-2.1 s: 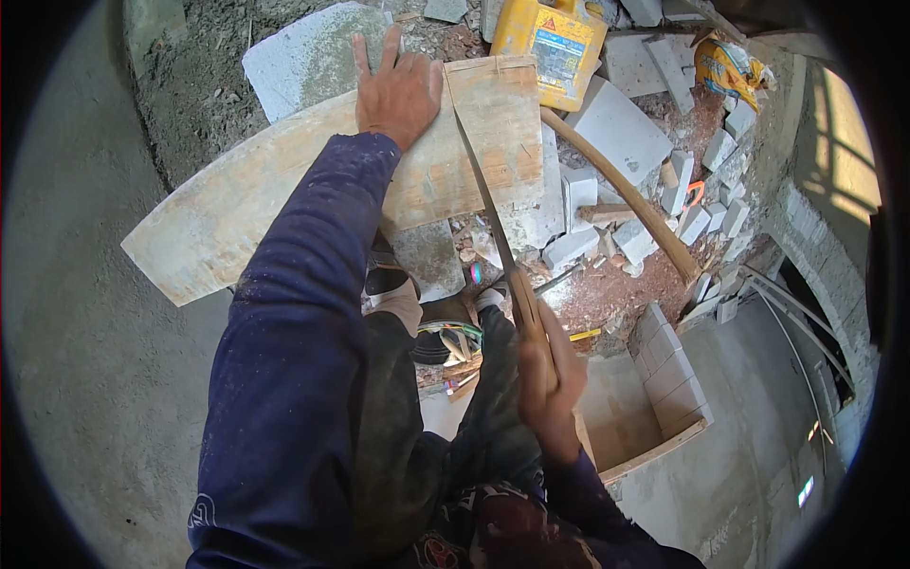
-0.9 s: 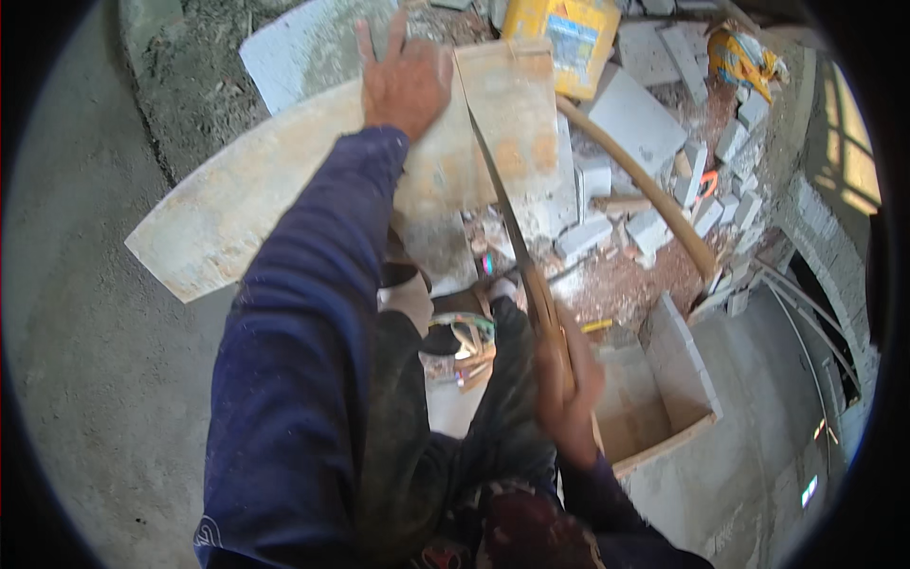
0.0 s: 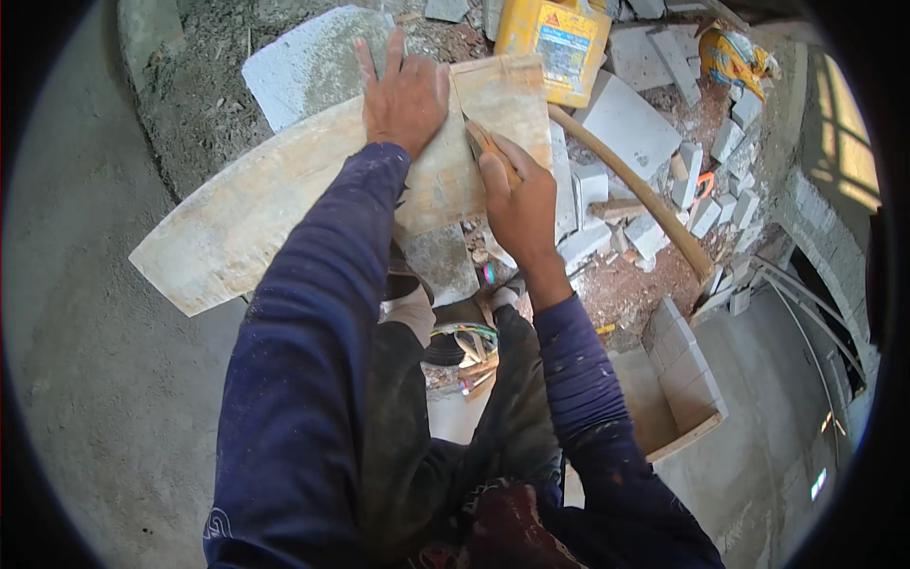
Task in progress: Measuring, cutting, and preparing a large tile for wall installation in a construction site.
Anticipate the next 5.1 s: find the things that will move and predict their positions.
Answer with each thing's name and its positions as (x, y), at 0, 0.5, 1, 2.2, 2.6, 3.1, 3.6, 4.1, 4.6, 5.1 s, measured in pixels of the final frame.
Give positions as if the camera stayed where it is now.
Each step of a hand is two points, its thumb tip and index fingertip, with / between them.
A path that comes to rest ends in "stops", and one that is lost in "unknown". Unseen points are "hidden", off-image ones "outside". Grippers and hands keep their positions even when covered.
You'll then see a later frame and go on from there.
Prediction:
cement-stained plywood board: (334, 171) (318, 169) (315, 165) (320, 167) (329, 160) (328, 157) (331, 156) (310, 167) (315, 157) (313, 158)
hand saw with wooden handle: (481, 142) (508, 262) (517, 277) (506, 265) (480, 191) (498, 227) (488, 192) (514, 302) (485, 208) (477, 198)
left hand: (440, 62)/(421, 61) (469, 68)/(439, 68) (470, 67)/(439, 66) (474, 61)/(443, 68) (484, 54)/(453, 58) (479, 53)/(448, 59) stops
right hand: (488, 167)/(493, 137) (520, 291)/(523, 248) (532, 315)/(533, 282) (516, 312)/(527, 268) (480, 213)/(492, 184) (503, 274)/(515, 237) (484, 229)/(496, 197) (532, 350)/(539, 311) (502, 249)/(508, 217) (485, 221)/(490, 200)

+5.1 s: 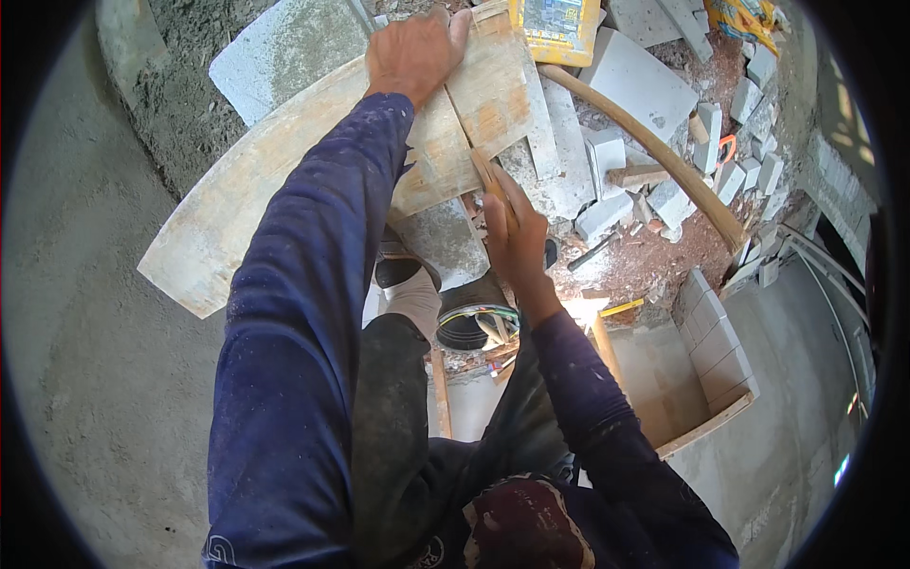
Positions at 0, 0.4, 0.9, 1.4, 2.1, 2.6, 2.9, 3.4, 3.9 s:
cement-stained plywood board: (306, 145) (295, 167) (308, 166) (271, 343) (349, 530) outside outside (672, 517) (658, 374)
hand saw with wooden handle: (486, 174) (561, 232) (583, 180) (598, 216) stops
left hand: (473, 17)/(438, 28) (461, 32)/(424, 4) (448, 125)/(369, 94) (266, 393)/(211, 353) outside outside outside outside/(661, 557) (622, 415)/(648, 381)
right hand: (496, 198)/(501, 175) (561, 273)/(569, 249) (569, 236)/(582, 208) (583, 295)/(584, 279) (524, 366)/(529, 344) unknown

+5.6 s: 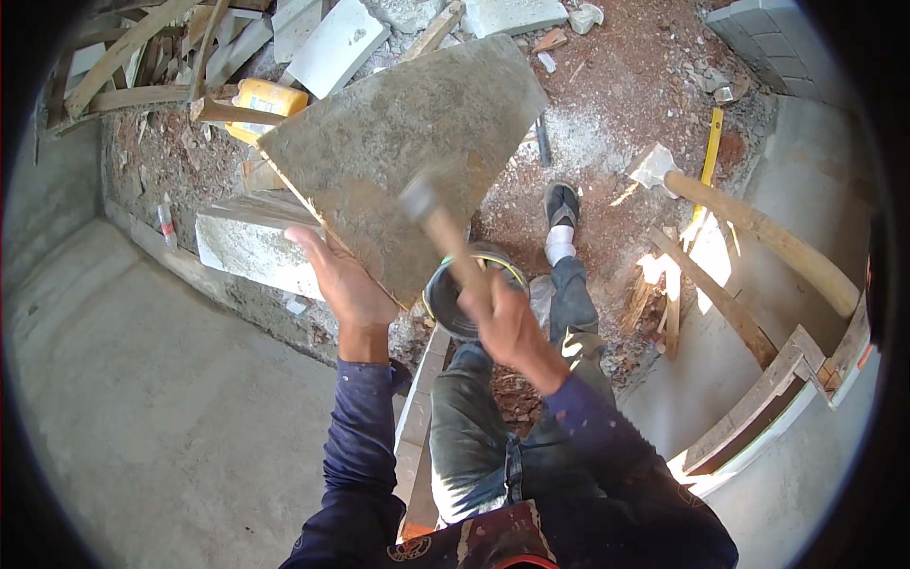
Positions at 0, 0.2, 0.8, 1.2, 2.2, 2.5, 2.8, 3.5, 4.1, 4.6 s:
cement-stained plywood board: (401, 154) (404, 156) (411, 166) (409, 169) (447, 170) (461, 195) (452, 244) (439, 246) (442, 253) (462, 237)
hammer with wooden handle: (449, 239) (440, 271) (448, 183) (398, 271) (422, 225) (490, 117) (479, 222) (480, 139) (446, 191) (514, 107)
left hand: (286, 233)/(327, 189) (310, 244)/(342, 209) (327, 257)/(354, 229) (330, 258)/(361, 226) (380, 267)/(372, 257) (380, 302)/(369, 299) (359, 351)/(347, 349) (335, 334)/(323, 338) (343, 342)/(331, 348) (370, 335)/(353, 339)
right hand: (460, 301)/(477, 283) (475, 303)/(484, 284) (468, 252)/(485, 248) (451, 283)/(470, 268) (460, 243)/(482, 231) (509, 148)/(530, 152) (505, 241)/(521, 238) (501, 160)/(523, 170) (486, 205)/(507, 200) (526, 134)/(543, 141)

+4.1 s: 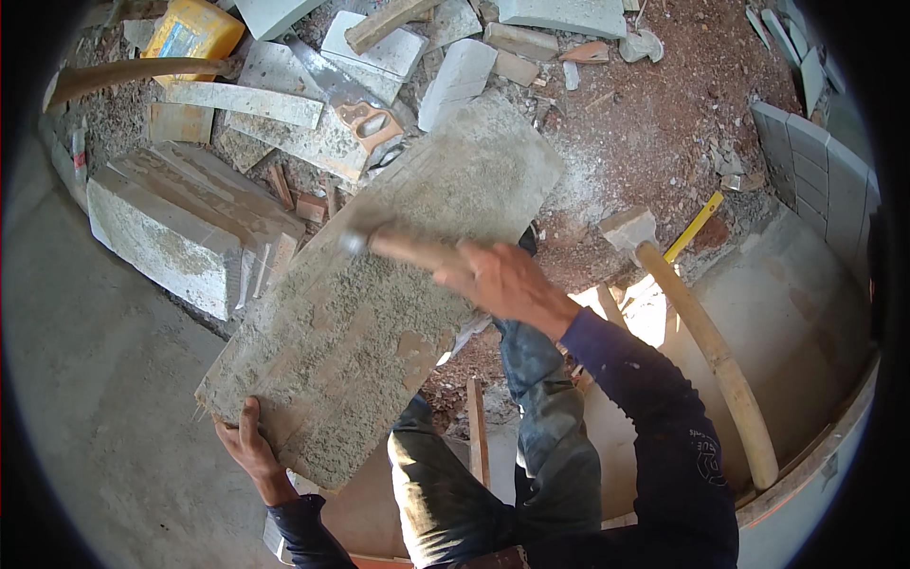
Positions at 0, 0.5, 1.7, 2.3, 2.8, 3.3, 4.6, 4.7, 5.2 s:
cement-stained plywood board: (377, 292) (404, 266) (401, 246) (317, 334) (322, 334) (350, 299) (364, 279) (372, 274) (385, 275)
hammer with wooden handle: (405, 249) (528, 130) (545, 136) (422, 383) (407, 367) stops
square-bladed trowel: hidden hidden hidden (433, 342) (430, 317) (504, 360) (330, 279) (378, 248) (361, 255)
left hand: (248, 399)/(234, 390) (279, 383)/(259, 372) (271, 369)/(252, 356) (206, 317)/(204, 280) (244, 309)/(244, 277) (262, 350)/(267, 312) (319, 363)/(289, 319) stops
right hand: (451, 266)/(477, 256) (527, 164)/(540, 173) (548, 169)/(554, 185) (452, 406)/(459, 395) (430, 322)/(435, 317) (506, 410)/(513, 393) (400, 290)/(414, 274) (411, 278)/(426, 261) (440, 254)/(454, 246)

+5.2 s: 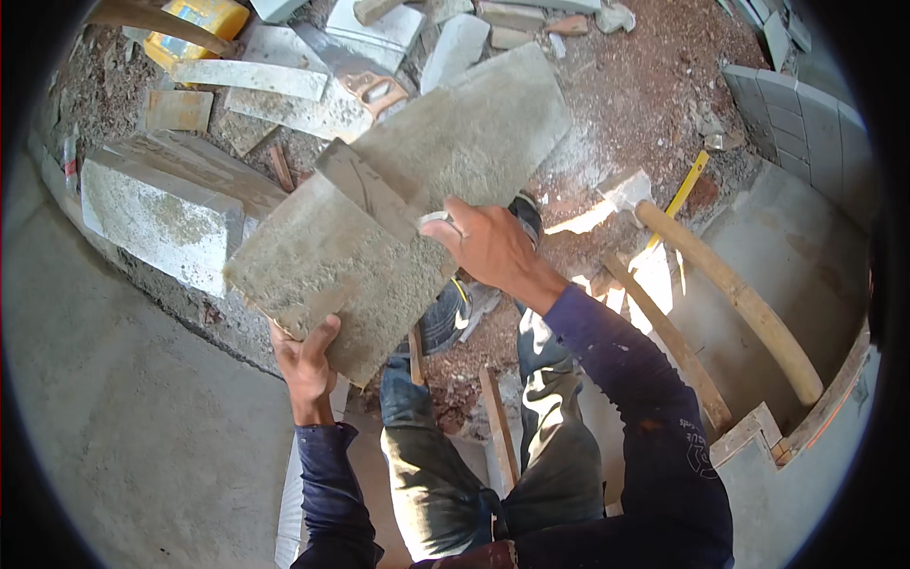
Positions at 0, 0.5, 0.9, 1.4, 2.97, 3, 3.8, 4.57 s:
cement-stained plywood board: (398, 213) (404, 197) (403, 195) (415, 186) (420, 177) (420, 176) (405, 163) (444, 190)
square-bladed trowel: (373, 192) (466, 107) (448, 126) (476, 106) (559, 67) (558, 71) (346, 111) (391, 91)
left hand: (331, 312)/(296, 278) (323, 314)/(289, 282) (312, 308)/(281, 286) (307, 301)/(280, 291) (289, 296)/(269, 284) (288, 295)/(268, 284) (365, 274)/(306, 200) (407, 290)/(355, 202)
right hand: (452, 189)/(464, 187) (490, 147)/(493, 146) (504, 142)/(507, 141) (521, 125)/(535, 124) (568, 89)/(581, 98) (564, 92)/(577, 101) (448, 210)/(453, 161) (472, 201)/(481, 165)

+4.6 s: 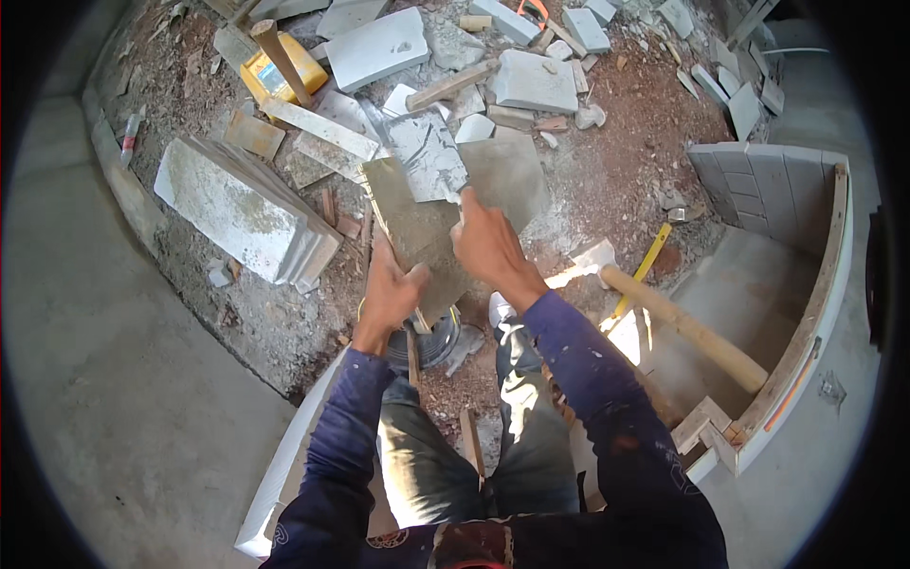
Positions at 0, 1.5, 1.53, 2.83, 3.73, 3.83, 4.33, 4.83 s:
cement-stained plywood board: (448, 213) (471, 139) (474, 153) (483, 193) (503, 189) (509, 186) (499, 180) (504, 177)
square-bladed trowel: (429, 161) (585, 112) (583, 107) (512, 223) (462, 216) (474, 211) (532, 277) (486, 218)
left hand: (421, 265)/(401, 214) (364, 116)/(340, 71) (384, 138)/(363, 97) (396, 184)/(410, 190) (401, 168)/(416, 171) (405, 159)/(426, 163) (414, 151)/(431, 146) (430, 163)/(438, 166)
right hand: (461, 225)/(468, 207) (581, 152)/(591, 137) (582, 153)/(594, 140) (494, 282)/(502, 265) (482, 300)/(491, 279) (487, 290)/(499, 272) (517, 315)/(535, 275) (495, 291)/(506, 258)

